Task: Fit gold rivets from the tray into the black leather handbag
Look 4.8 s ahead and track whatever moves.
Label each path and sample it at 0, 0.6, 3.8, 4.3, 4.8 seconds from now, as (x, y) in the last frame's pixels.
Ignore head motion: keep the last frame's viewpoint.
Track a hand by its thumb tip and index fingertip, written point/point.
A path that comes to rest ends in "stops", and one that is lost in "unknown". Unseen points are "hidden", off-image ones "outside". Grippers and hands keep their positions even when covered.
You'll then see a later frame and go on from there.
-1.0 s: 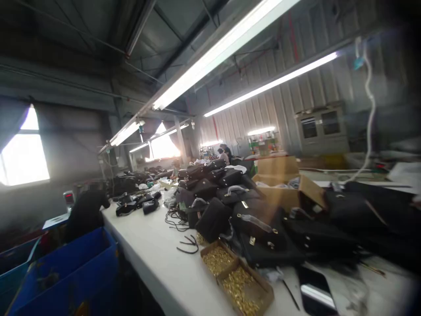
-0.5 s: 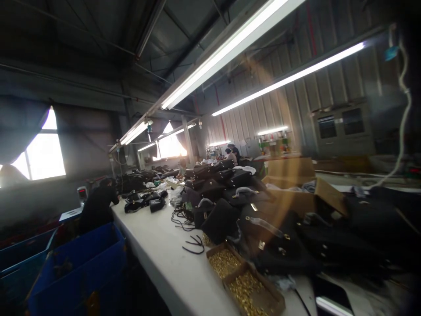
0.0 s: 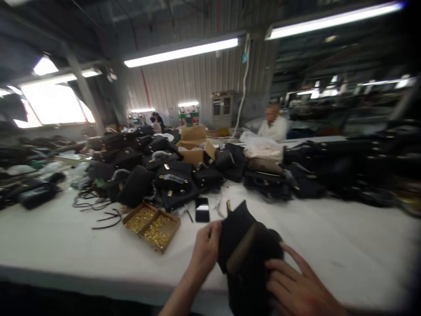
black leather handbag with gold clasp: (250, 259) (254, 266) (256, 260) (251, 270) (259, 277)
left hand: (225, 224)/(231, 232) (224, 235)/(225, 240) unknown
right hand: (275, 289)/(273, 303) (257, 310)/(244, 304) (298, 283)/(294, 281) (305, 280)/(293, 279) (317, 279)/(273, 262)

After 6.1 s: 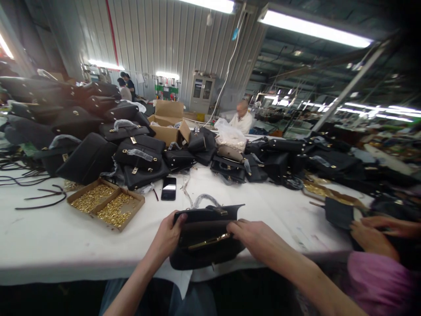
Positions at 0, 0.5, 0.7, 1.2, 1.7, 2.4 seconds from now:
left hand: (186, 213)/(185, 223) (184, 214)/(184, 224) (184, 213)/(184, 222) (187, 216)/(186, 225) (184, 219)/(183, 228) (191, 211)/(183, 203)
right hand: (245, 234)/(232, 236) (240, 233)/(225, 233) (241, 234)/(226, 231) (240, 242)/(229, 240) (245, 242)/(232, 245) (252, 249)/(239, 238)

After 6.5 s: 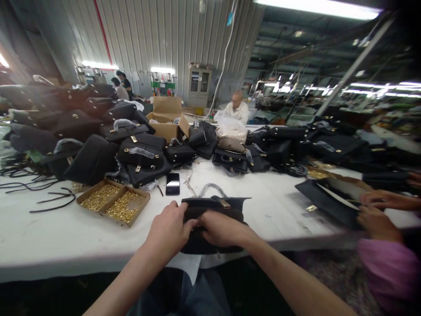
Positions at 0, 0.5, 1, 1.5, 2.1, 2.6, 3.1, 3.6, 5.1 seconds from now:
left hand: (193, 219)/(188, 213) (190, 217)/(193, 208) (188, 221)/(192, 205) (186, 224)/(187, 206) (181, 237)/(180, 218) (188, 251)/(176, 223) (196, 241)/(182, 213) (194, 236)/(187, 213) (185, 219)/(184, 207)
right hand: (203, 234)/(197, 234) (203, 222)/(198, 221) (206, 216)/(198, 215) (202, 220)/(195, 216) (188, 225)/(180, 220) (187, 227)/(180, 225) (190, 220)/(184, 219) (199, 221)/(192, 213) (195, 219)/(189, 222)

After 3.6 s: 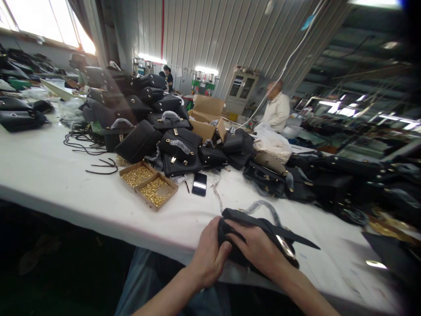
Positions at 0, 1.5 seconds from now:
left hand: (227, 246)/(220, 219) (220, 225)/(216, 212)

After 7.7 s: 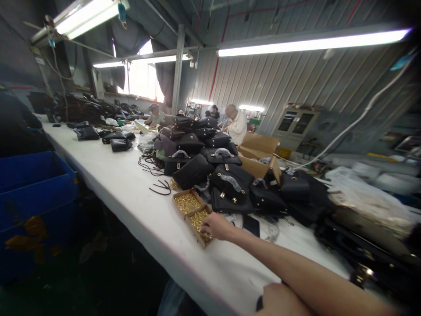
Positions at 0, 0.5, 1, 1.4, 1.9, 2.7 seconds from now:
right hand: (204, 231)/(205, 232) (232, 220)/(230, 221) outside/(328, 308) outside outside outside

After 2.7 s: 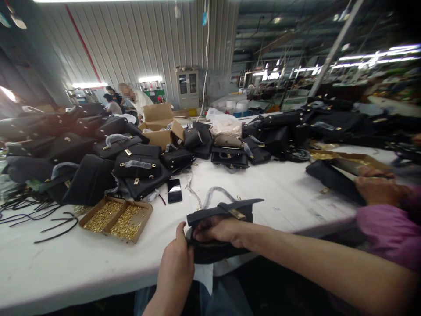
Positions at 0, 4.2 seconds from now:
black leather handbag with gold clasp: (222, 231) (213, 244)
left hand: (187, 248)/(187, 226) (181, 261)/(191, 262)
right hand: (194, 242)/(195, 240) (198, 239)/(198, 249)

